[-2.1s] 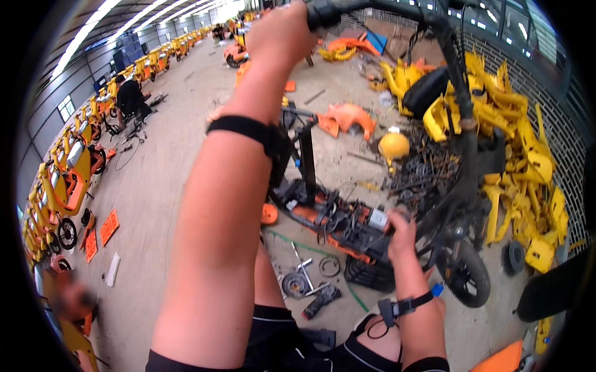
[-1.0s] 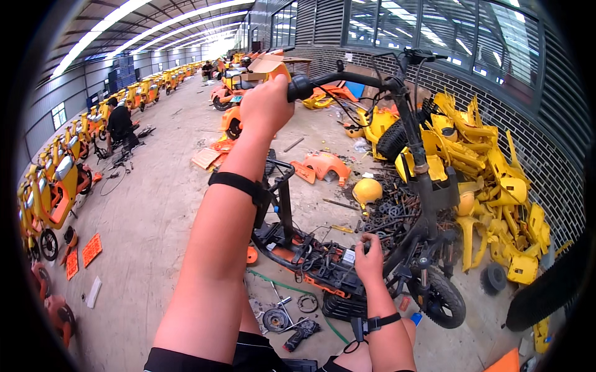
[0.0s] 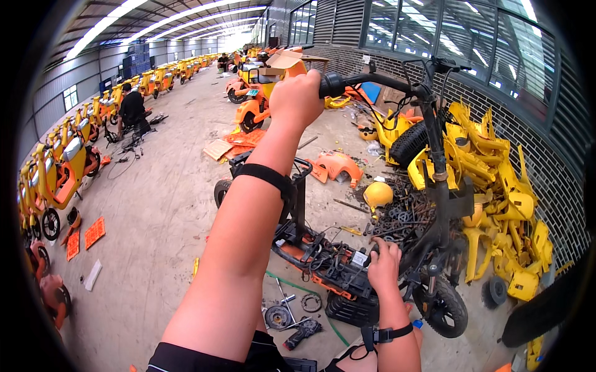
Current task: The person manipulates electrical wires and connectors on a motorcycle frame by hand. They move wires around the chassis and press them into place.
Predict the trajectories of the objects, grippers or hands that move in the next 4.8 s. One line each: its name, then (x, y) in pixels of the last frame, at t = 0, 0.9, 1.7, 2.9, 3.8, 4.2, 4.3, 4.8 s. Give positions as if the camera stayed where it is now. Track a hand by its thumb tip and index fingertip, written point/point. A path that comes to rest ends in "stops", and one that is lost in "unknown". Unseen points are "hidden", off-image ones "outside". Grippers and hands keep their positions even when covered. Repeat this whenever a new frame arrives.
long black-handled screwdriver: (374, 251) (378, 252) (380, 250) (373, 251) (370, 247) (369, 247) (370, 246) (364, 242)
left hand: (315, 95)/(311, 88) (318, 96)/(311, 87) (318, 94)/(312, 87) (316, 96)/(310, 86) (308, 98)/(308, 88) (306, 100)/(306, 85) (304, 103)/(304, 83) (297, 102)/(295, 81)
right hand: (374, 255)/(377, 240) (374, 250)/(380, 244) (375, 249)/(384, 242) (374, 253)/(378, 238) (365, 253)/(375, 234) (363, 252)/(374, 231) (362, 251)/(374, 231) (357, 246)/(367, 227)

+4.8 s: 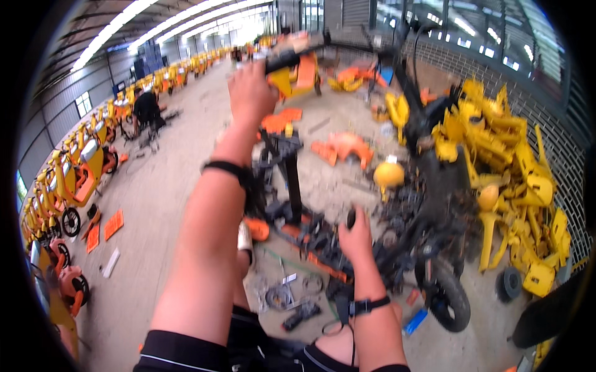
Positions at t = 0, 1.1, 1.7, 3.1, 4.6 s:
stripped black scooter frame: (326, 245) (333, 249) (318, 241) (314, 235) (319, 239)
long black-handled screwdriver: (351, 219) (355, 223) (352, 224) (355, 230) (362, 228)
left hand: (267, 82)/(263, 62) (270, 82)/(254, 58) (281, 78)/(271, 58) (288, 77)/(281, 71) (286, 76)/(279, 67)
right hand: (344, 223)/(355, 203) (350, 233)/(359, 206) (347, 230)/(356, 208) (352, 239)/(363, 217) (354, 234)/(370, 212)

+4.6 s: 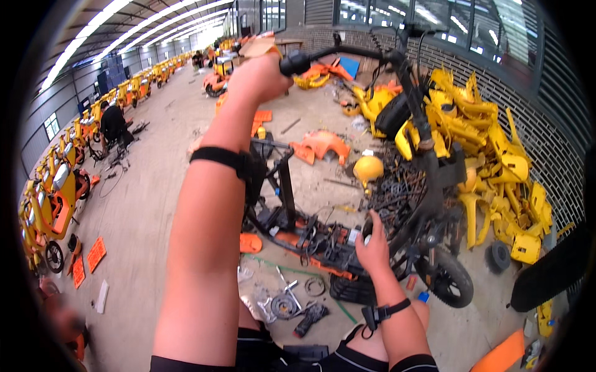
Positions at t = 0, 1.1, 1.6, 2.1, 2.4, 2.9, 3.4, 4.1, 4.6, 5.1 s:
long black-handled screwdriver: (368, 227) (377, 225) (384, 226) (383, 225) (380, 222) (379, 224) (370, 226) (369, 226) (375, 222) (376, 223)
right hand: (361, 234)/(374, 211) (370, 229)/(383, 210) (376, 231)/(391, 209) (377, 224)/(385, 215) (374, 224)/(379, 213) stops

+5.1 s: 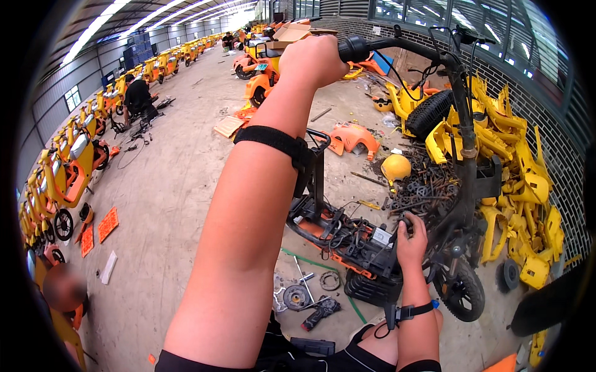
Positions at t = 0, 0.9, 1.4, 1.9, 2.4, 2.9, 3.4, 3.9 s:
left hand: (341, 68)/(332, 52) (340, 67)/(330, 54) (340, 67)/(328, 56) (334, 66)/(327, 55) (336, 67)/(330, 53) (331, 59)/(330, 51) (333, 59)/(328, 51) (336, 59)/(334, 53)
right hand: (402, 223)/(407, 215) (399, 224)/(405, 215) (395, 226)/(400, 215) (395, 227)/(403, 212) (396, 232)/(405, 215) (399, 230)/(410, 215) (396, 225)/(402, 211) (390, 229)/(402, 218)

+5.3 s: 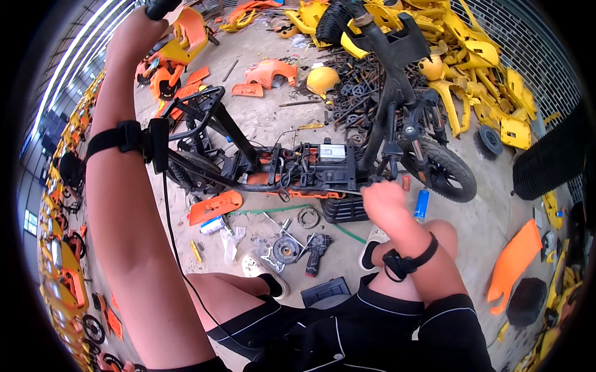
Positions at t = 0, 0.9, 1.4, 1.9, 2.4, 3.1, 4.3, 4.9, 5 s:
stripped black scooter frame: (315, 167) (315, 168) (315, 169) (314, 166) (309, 167) (308, 169) (306, 165) stops
long black-handled screwdriver: (354, 193) (348, 176) (316, 185) (296, 188) (294, 174) (296, 178) (290, 176) (297, 180) (299, 181)
right hand: (371, 199)/(370, 199) (368, 192)/(365, 183) (335, 199)/(333, 192) (312, 200)/(310, 196) (307, 188)/(307, 184) (310, 190)/(310, 185) (302, 189)/(304, 183) (316, 200)/(320, 197) (316, 199)/(320, 197)

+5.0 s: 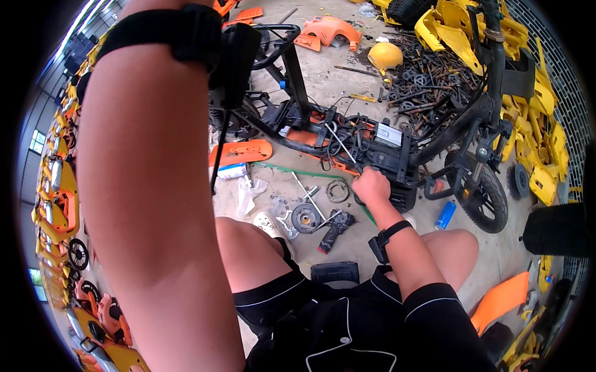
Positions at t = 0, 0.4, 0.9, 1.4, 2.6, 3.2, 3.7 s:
long black-handled screwdriver: (348, 154) (349, 155) (343, 153) (346, 153) (338, 198) (355, 198) (360, 199)
left hand: outside outside outside outside (303, 214)/(302, 195) (315, 217)/(316, 196) (353, 292)/(368, 266)
right hand: (361, 180)/(364, 178) (358, 179)/(364, 178) (352, 177)/(359, 177) (355, 176)/(359, 175) (343, 219)/(346, 215) (376, 215)/(374, 206) (376, 217)/(374, 212)

